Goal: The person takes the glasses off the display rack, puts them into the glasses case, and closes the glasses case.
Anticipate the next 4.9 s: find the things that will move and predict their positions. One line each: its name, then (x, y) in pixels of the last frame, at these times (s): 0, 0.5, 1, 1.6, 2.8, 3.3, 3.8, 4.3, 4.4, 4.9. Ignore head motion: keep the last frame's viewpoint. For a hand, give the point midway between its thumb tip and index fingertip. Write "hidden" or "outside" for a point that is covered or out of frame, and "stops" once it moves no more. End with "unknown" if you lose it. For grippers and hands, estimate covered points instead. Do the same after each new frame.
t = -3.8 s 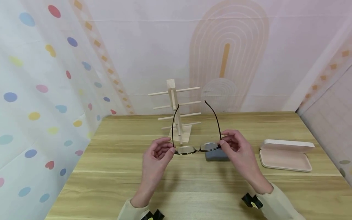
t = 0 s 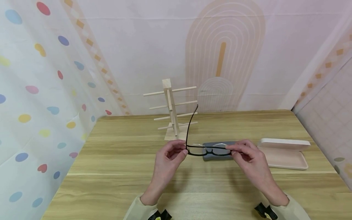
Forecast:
black-framed eyeglasses: (209, 152) (209, 152) (209, 152) (209, 152) (209, 153) (210, 153) (211, 153) (211, 154) (211, 154) (216, 154)
left hand: (179, 147) (179, 147) (180, 148) (180, 150) (180, 152) (181, 152) (182, 154) (182, 156) (182, 157) (188, 156)
right hand: (221, 149) (220, 149) (220, 150) (220, 150) (220, 150) (221, 150) (222, 149) (222, 149) (222, 149) (229, 149)

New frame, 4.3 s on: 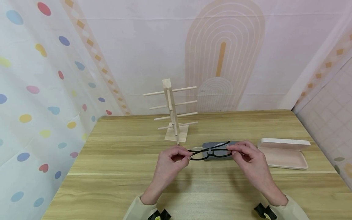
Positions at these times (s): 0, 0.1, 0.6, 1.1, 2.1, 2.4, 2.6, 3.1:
black-framed eyeglasses: (211, 153) (211, 153) (216, 154) (224, 154) (247, 158) (253, 157) (257, 157) (267, 156)
left hand: (182, 156) (182, 156) (188, 155) (195, 154) (215, 154) (221, 153) (226, 153) (235, 154)
right hand: (222, 149) (222, 149) (229, 149) (238, 150) (260, 149) (265, 150) (269, 149) (277, 148)

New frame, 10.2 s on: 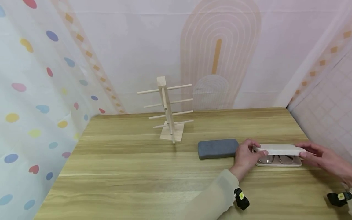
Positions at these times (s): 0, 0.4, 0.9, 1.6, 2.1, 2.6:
right hand: (286, 150) (285, 153) (286, 156) (286, 146) (285, 143) unknown

